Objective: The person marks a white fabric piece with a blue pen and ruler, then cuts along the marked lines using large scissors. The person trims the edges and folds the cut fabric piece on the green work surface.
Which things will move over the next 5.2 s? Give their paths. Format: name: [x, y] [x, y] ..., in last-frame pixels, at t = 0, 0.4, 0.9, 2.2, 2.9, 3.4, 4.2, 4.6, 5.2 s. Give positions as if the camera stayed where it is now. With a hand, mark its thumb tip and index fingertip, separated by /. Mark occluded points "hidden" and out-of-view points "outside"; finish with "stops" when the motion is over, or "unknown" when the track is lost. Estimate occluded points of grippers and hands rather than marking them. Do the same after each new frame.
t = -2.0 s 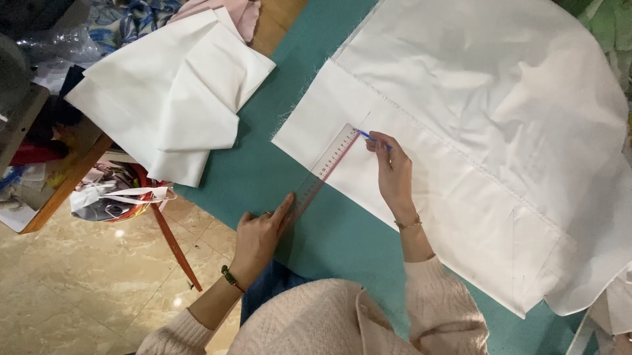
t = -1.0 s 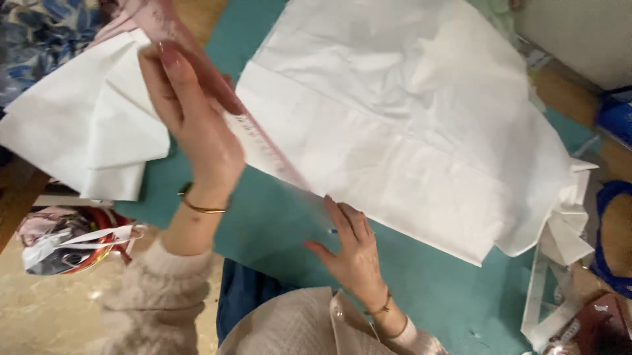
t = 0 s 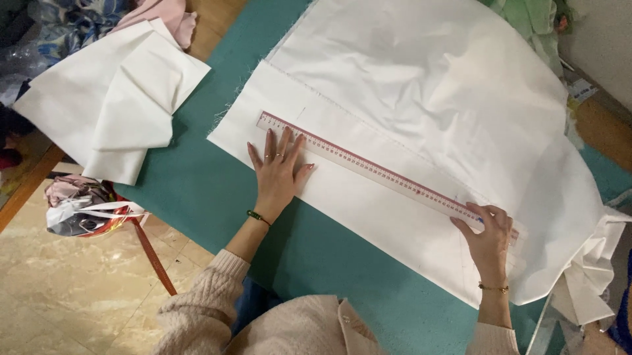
long clear ruler with red edge: [387, 179] [381, 169] [383, 167] [388, 173] [388, 172] [385, 210] [376, 278] [402, 274] [402, 274]
blue pen: [481, 221] [494, 227] [497, 224] [342, 135] [505, 257] outside [448, 346] [417, 282] [460, 214]
left hand: [313, 164]/[303, 137] [315, 163]/[307, 135] [317, 161]/[308, 134] [356, 194]/[351, 158] [353, 180]/[355, 152] [369, 199]/[347, 186] [367, 256]/[377, 236] [424, 189]/[445, 182] [448, 184]/[468, 185]
right hand: [454, 220]/[469, 206] [466, 222]/[485, 211] [472, 218]/[487, 207] [337, 133]/[332, 130] [513, 264]/[503, 255] outside outside/[447, 340] [419, 281]/[418, 281] [461, 216]/[463, 208]

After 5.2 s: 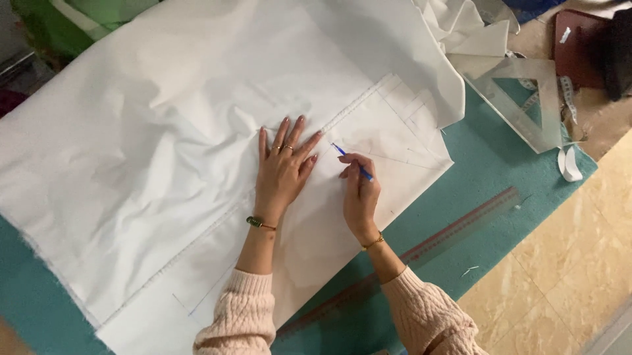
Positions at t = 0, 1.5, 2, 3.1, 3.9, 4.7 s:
blue pen: [354, 163] [351, 162] [351, 162] [364, 168] [385, 174] [377, 173]
right hand: [357, 163]/[348, 156] [355, 165]/[345, 158] [356, 166]/[347, 160] [368, 170]/[358, 167] [388, 175]/[379, 170] [381, 174]/[371, 169]

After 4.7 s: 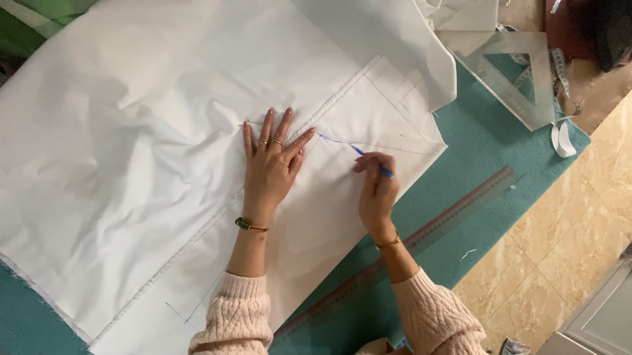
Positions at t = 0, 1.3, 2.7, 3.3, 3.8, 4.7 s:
blue pen: [372, 162] [396, 161] [525, 169] [369, 93] [338, 105] [327, 98]
left hand: [302, 149]/[316, 132] [303, 148]/[317, 131] [426, 178]/[403, 154] [434, 154]/[405, 142] [428, 156]/[404, 142] [435, 156]/[407, 144]
right hand: [377, 162]/[366, 158] [401, 160]/[390, 156] [524, 166]/[518, 171] [364, 97]/[368, 98] [336, 114]/[339, 112] [323, 105]/[327, 101]

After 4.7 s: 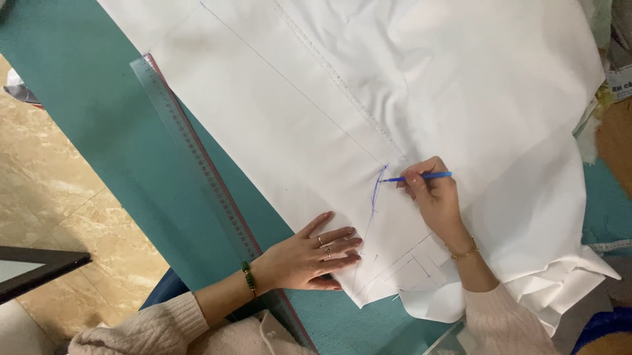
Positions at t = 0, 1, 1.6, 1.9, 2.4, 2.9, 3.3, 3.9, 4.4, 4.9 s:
blue pen: [417, 177] [416, 195] [416, 196] [413, 213] [417, 197] [415, 207] [418, 232] [425, 242] [420, 262] [411, 278]
left hand: [343, 291]/[360, 259] [345, 286]/[362, 258] [347, 285]/[363, 257] [347, 285]/[363, 257] [348, 284]/[365, 256] [348, 283]/[365, 256] [349, 283]/[365, 255] [350, 289]/[361, 263] [346, 301]/[342, 275] [343, 308]/[349, 280]
right hand: [410, 172]/[413, 177] [411, 188]/[409, 192] [410, 187]/[406, 193] [407, 204]/[403, 212] [414, 189]/[409, 193] [413, 197]/[406, 202] [412, 221]/[408, 228] [423, 231]/[415, 237] [421, 251]/[410, 257] [410, 266]/[402, 271]

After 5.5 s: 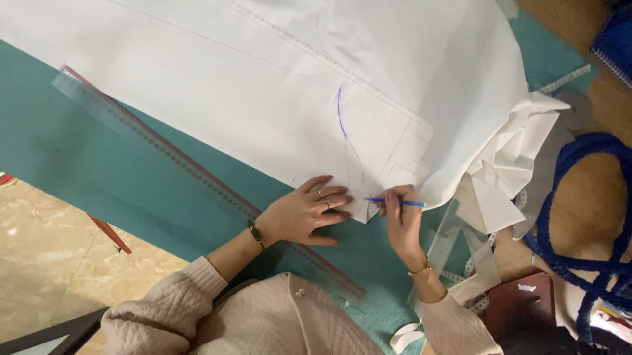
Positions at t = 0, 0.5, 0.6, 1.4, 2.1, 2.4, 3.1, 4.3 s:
long clear ruler with red edge: [207, 184] [207, 184] [207, 184] [207, 184] [207, 184] [207, 184] [210, 186] [125, 202]
blue pen: [396, 201] [391, 218] [392, 216] [389, 224] [394, 196] [389, 216] [346, 278] [184, 226]
left hand: [343, 245]/[347, 217] [342, 246]/[341, 221] [343, 246]/[341, 220] [339, 244]/[347, 219] [345, 237]/[346, 208] [342, 239]/[345, 214] [338, 235]/[345, 214] [167, 219]/[156, 184]
right hand: [394, 192]/[385, 198] [388, 208]/[381, 214] [389, 206]/[381, 212] [388, 215]/[381, 218] [391, 186]/[384, 192] [386, 206]/[380, 212] [342, 276]/[333, 265] [174, 232]/[178, 222]

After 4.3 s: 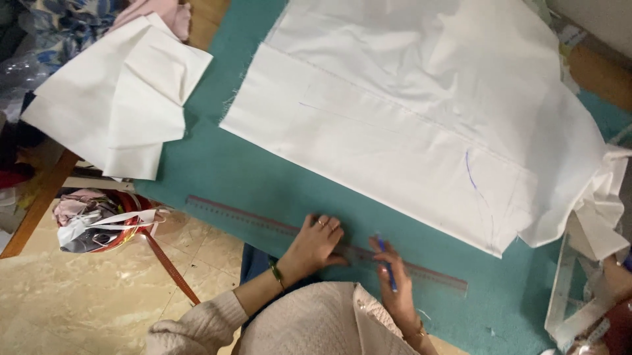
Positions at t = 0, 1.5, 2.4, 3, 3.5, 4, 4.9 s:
long clear ruler with red edge: [324, 248] [274, 149] [276, 148] [289, 167] [336, 268] [555, 280] [617, 323]
blue pen: [387, 263] [318, 109] [306, 129] [352, 221] [420, 288] outside outside
left hand: [348, 262]/[338, 233] [260, 158]/[261, 137] [259, 160]/[261, 139] [274, 185]/[276, 163] [360, 276]/[360, 269] [402, 284]/[420, 255] [432, 289]/[448, 260]
right hand: [384, 268]/[376, 261] [321, 105]/[313, 103] [302, 125]/[295, 123] [354, 229]/[332, 218] [389, 294]/[407, 309] [534, 332]/[541, 350] [624, 341]/[627, 340]

